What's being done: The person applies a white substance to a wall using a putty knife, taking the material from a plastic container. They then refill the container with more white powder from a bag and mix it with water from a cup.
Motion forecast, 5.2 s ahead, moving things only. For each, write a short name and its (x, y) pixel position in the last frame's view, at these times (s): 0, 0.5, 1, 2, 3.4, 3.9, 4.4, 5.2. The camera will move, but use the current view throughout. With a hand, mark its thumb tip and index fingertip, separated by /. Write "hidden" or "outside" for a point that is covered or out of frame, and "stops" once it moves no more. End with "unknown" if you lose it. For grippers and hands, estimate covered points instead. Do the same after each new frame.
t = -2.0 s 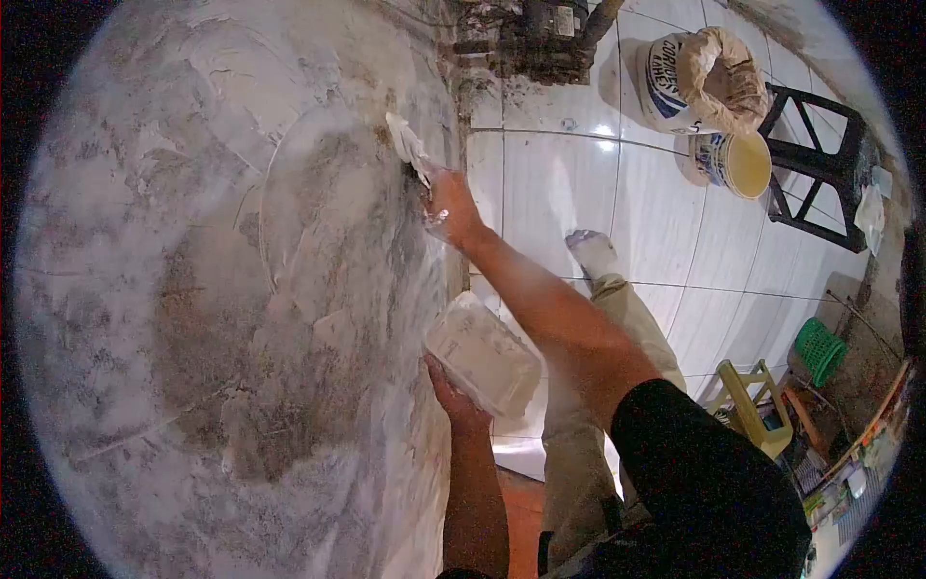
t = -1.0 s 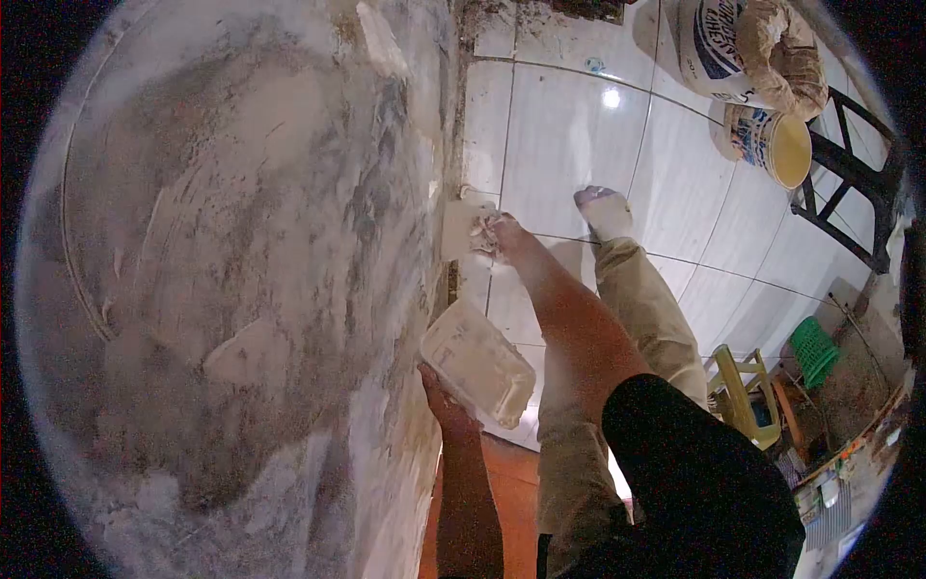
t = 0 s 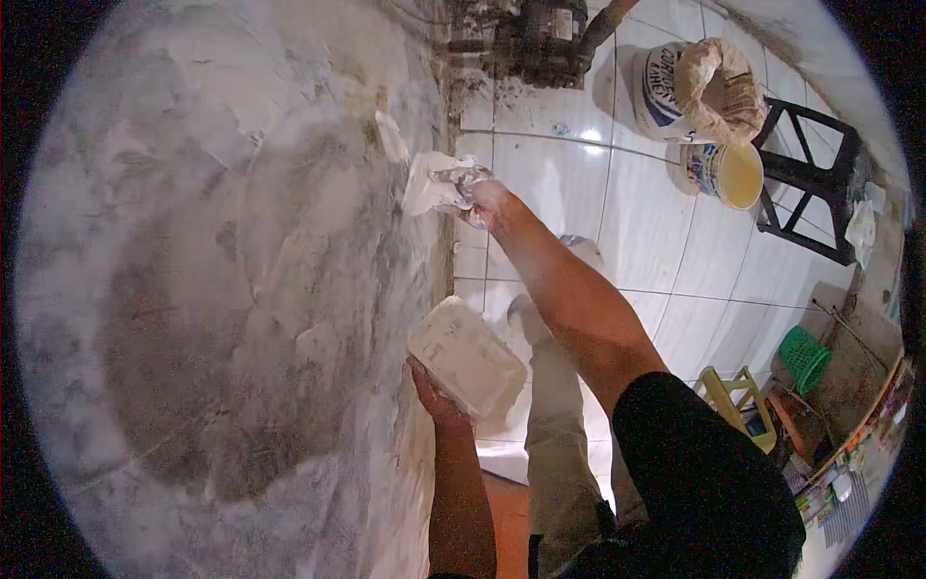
putty knife: (435, 184) (396, 121) (454, 199) (434, 187) (464, 180) (450, 217) (422, 116) outside
rectangular plastic putty container: (466, 358) (467, 368) (472, 370) (472, 376) (478, 339) (468, 334) (468, 368) (461, 410)
left hand: (408, 363)/(432, 334) (407, 372)/(429, 345) (415, 377)/(438, 348) (415, 380)/(437, 353) (422, 352)/(447, 321) (413, 345)/(434, 319) (403, 377)/(426, 343) (416, 418)/(424, 375)
right hand: (433, 178)/(429, 167) (395, 114)/(392, 96) (447, 197)/(450, 180) (435, 186)/(431, 177) (461, 166)/(455, 172) (451, 203)/(442, 199) (418, 108)/(408, 96) (395, 44)/(405, 3)

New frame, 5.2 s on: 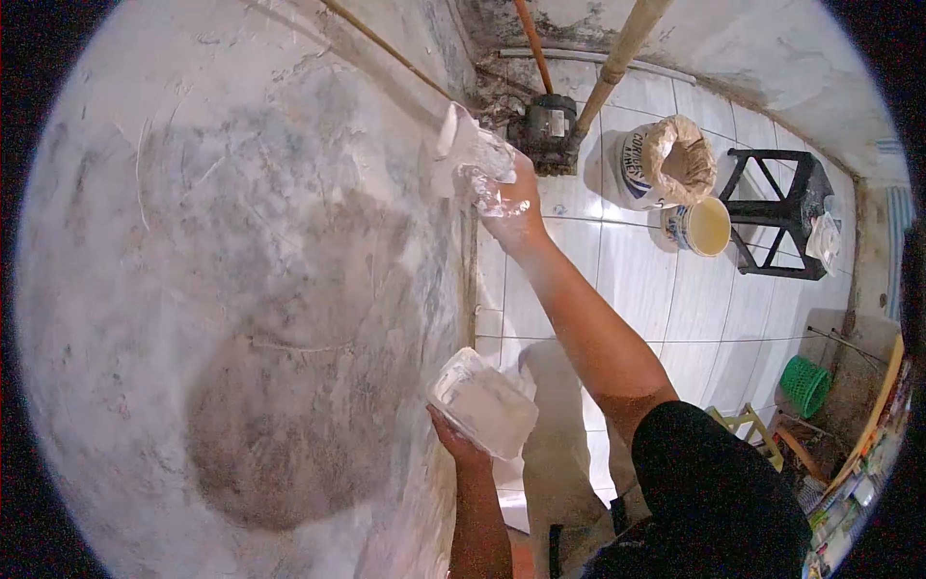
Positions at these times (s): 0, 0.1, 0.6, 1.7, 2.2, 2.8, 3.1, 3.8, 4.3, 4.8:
putty knife: (470, 143) (465, 154) (388, 138) (409, 236) (410, 352) outside outside (368, 578) outside hidden
rectangular plastic putty container: (483, 404) (478, 411) (475, 414) (488, 481) outside outside outside outside outside outside
left hand: (451, 405)/(457, 381) (444, 413)/(452, 387) (419, 420)/(443, 393) (433, 510)/(445, 474) outside outside unknown
right hand: (456, 174)/(458, 149) (456, 179)/(461, 153) (421, 174)/(398, 133) (418, 253)/(406, 246) (432, 361)/(414, 355) outside/(290, 568) outside outside/(360, 571) outside unknown

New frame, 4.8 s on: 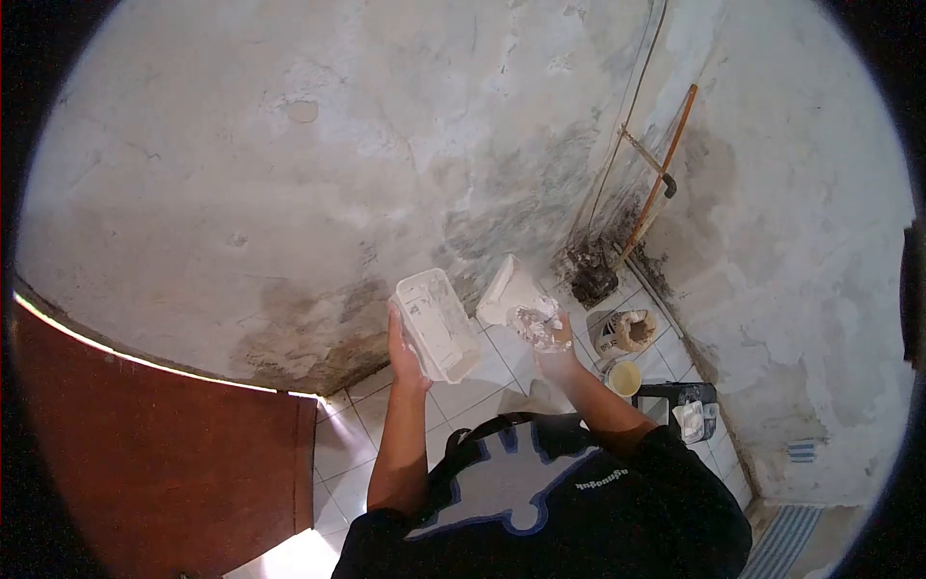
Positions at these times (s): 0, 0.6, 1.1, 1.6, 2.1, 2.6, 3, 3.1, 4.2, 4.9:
putty knife: (511, 297) (509, 327) (504, 330) (541, 273) (527, 265) (537, 229) (502, 244) (503, 258) (514, 277) (458, 293)
rectangular plastic putty container: (437, 326) (458, 325) (462, 322) (466, 283) (486, 272) (459, 300) (447, 321) (461, 310) (455, 311) (418, 355)
left hand: (390, 307)/(423, 291) (414, 303)/(447, 291) (414, 301)/(446, 286) (425, 263)/(448, 254) (456, 249)/(470, 253) (427, 283)/(445, 282) (413, 311)/(435, 302) (427, 294)/(447, 287) (434, 294)/(444, 298) (399, 343)/(411, 344)
right hand: (525, 323)/(524, 305) (519, 353)/(519, 332) (518, 358)/(507, 325) (544, 280)/(543, 273) (537, 261)/(531, 260) (532, 227)/(533, 224) (501, 252)/(501, 245) (502, 264)/(503, 257) (517, 271)/(512, 269) (461, 296)/(461, 290)

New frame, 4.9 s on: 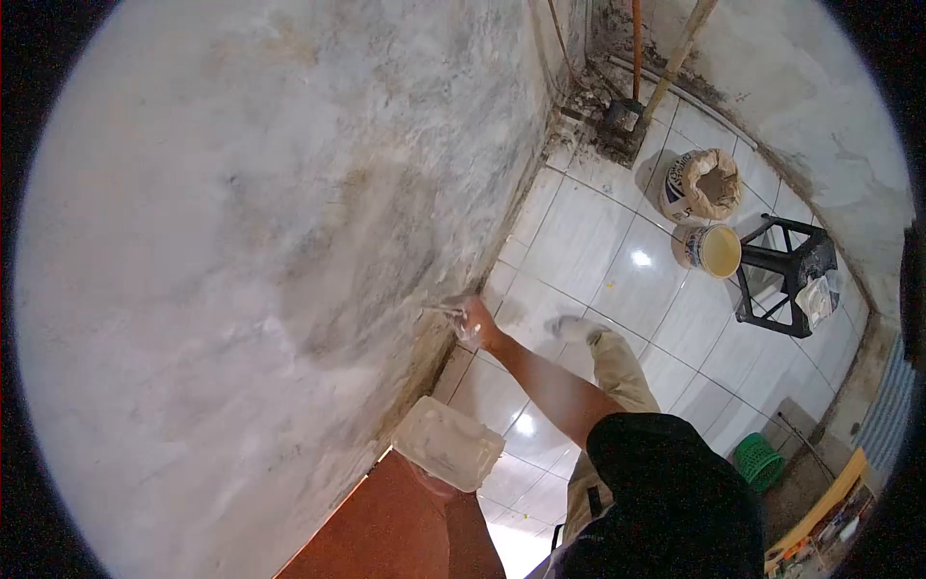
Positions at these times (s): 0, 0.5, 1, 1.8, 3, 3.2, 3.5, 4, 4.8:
putty knife: (446, 310) (500, 220) (475, 303) (436, 301) outside hidden hidden hidden hidden
rectangular plastic putty container: (447, 443) (450, 435) (433, 443) (440, 454) outside outside outside hidden hidden
left hand: (416, 452)/(431, 430) (421, 440)/(436, 424) (437, 422)/(448, 419) (429, 476)/(419, 458) outside outside unknown
right hand: (452, 312)/(448, 301) (496, 230)/(490, 224) (485, 310)/(478, 300) (441, 318)/(438, 305) outside outside unknown

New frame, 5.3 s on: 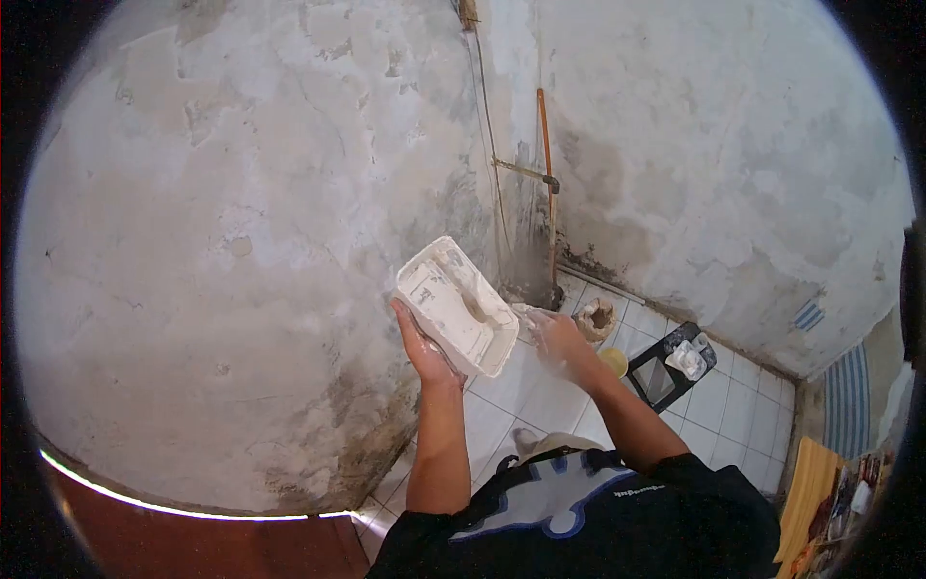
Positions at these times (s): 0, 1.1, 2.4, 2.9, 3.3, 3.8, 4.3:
putty knife: (527, 320) (486, 222) (433, 214) (494, 213) (450, 212) (468, 197) (487, 189)
rectangular plastic putty container: (456, 307) (447, 228) (452, 211) (451, 223) (445, 245) (449, 218) (452, 203)
left hand: (392, 305)/(420, 277) (412, 225)/(416, 217) (427, 206)/(424, 202) (425, 217)/(423, 214) (419, 240)/(416, 240) (421, 218)/(422, 209) (423, 197)/(420, 191)
right hand: (535, 336)/(526, 308) (475, 211)/(476, 212) (449, 220)/(437, 209) (487, 215)/(488, 217) (455, 217)/(450, 213) (477, 197)/(471, 196) (497, 188)/(487, 183)

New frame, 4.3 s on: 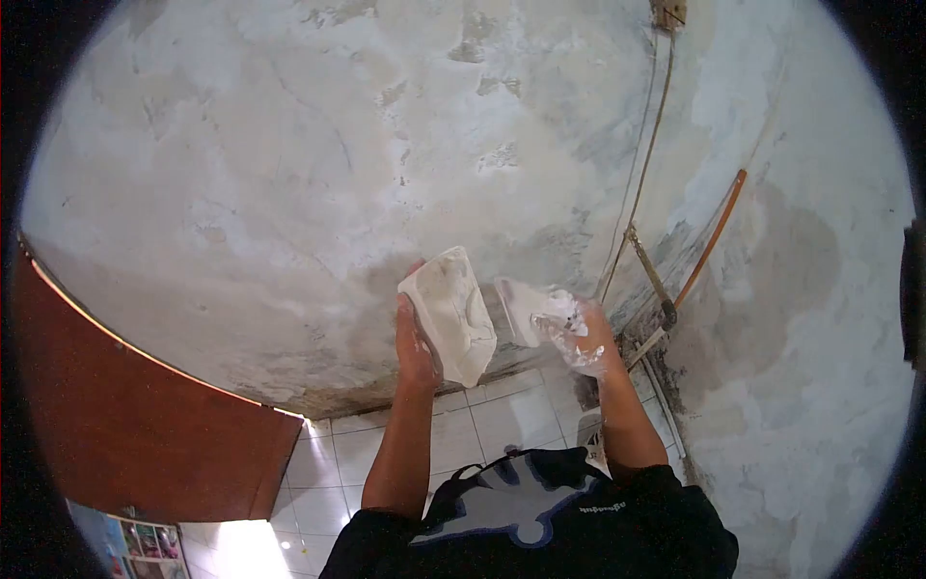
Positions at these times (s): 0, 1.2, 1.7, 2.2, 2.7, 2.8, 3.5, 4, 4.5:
putty knife: (531, 313) (528, 275) (536, 289) (526, 272) (535, 311) (561, 301) (535, 309) (452, 304) (552, 289)
rectangular plastic putty container: (449, 316) (424, 338) (431, 340) (396, 362) (411, 349) (408, 353) (385, 359) (375, 350) (363, 371)
left hand: (398, 295)/(426, 268) (383, 319)/(402, 296) (388, 324)/(413, 304) (348, 356)/(370, 334) (364, 342)/(377, 321) (359, 345)/(376, 327) (338, 354)/(354, 332) (331, 341)/(351, 322) (322, 375)/(333, 349)
right hand: (543, 323)/(542, 301) (534, 279)/(535, 271) (548, 283)/(547, 280) (527, 277)/(527, 272) (536, 314)/(534, 308) (551, 297)/(549, 294) (542, 306)/(535, 303) (454, 312)/(452, 305) (547, 296)/(540, 290)

